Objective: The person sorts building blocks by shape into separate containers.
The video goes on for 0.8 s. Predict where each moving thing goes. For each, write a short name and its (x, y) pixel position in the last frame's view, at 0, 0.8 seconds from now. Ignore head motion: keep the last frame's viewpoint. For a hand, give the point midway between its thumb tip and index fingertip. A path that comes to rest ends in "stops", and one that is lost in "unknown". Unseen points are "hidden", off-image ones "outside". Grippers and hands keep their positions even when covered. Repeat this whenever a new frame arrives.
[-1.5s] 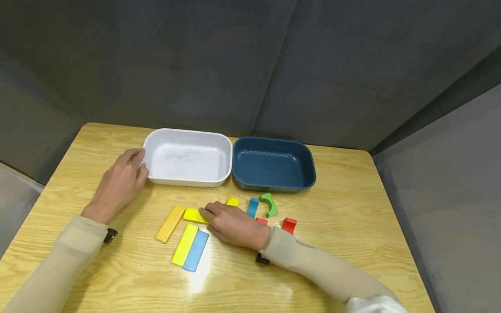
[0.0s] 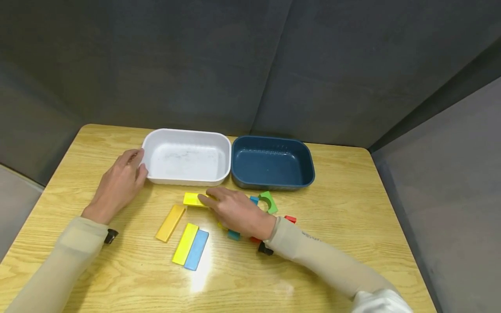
flat yellow rectangular block: (200, 201) (196, 169)
right hand: (214, 201) (209, 173)

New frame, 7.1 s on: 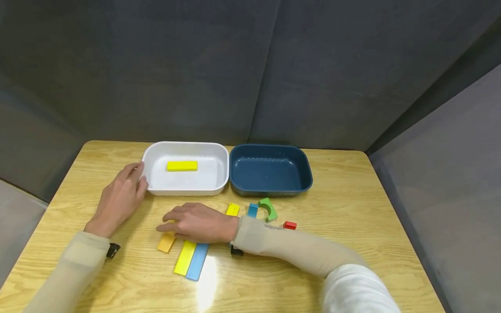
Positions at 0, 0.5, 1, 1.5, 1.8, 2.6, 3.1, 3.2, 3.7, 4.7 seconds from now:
flat orange rectangular block: (171, 235) (171, 235) (171, 235) (169, 235) (168, 234) (169, 234) (170, 224) (172, 221) (179, 212) (186, 180)
right hand: (177, 230) (177, 229) (175, 230) (176, 230) (176, 231) (178, 231) (179, 225) (181, 221) (188, 211) (195, 183)

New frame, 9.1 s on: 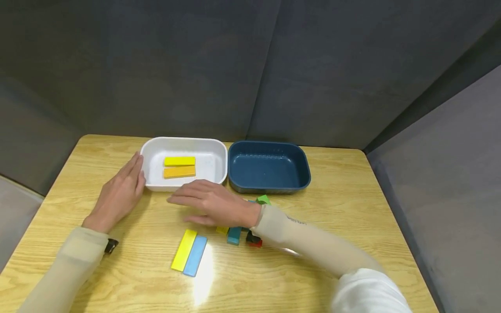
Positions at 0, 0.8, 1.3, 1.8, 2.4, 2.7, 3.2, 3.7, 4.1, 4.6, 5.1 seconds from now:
flat light blue rectangular block: (195, 256) (195, 256) (195, 256) (194, 256) (185, 245) (186, 246) (192, 245) (192, 242) (191, 234) (188, 203) (184, 170)
flat yellow rectangular block: (184, 250) (184, 250) (184, 250) (184, 250) (178, 234) stops
right hand: (186, 209) (196, 246) (204, 258) (203, 255) (197, 242) (197, 243) (203, 241) (203, 240) (202, 233) (201, 203) (197, 174)

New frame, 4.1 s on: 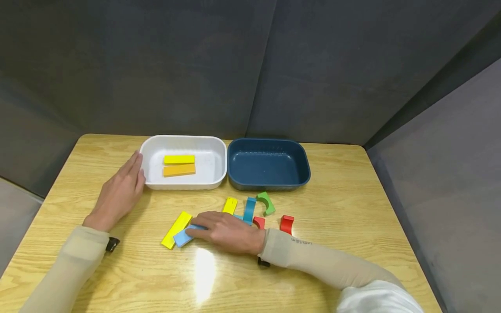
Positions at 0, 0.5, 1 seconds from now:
flat light blue rectangular block: (191, 232) (188, 201) (183, 168)
right hand: (203, 231) (201, 201) (197, 172)

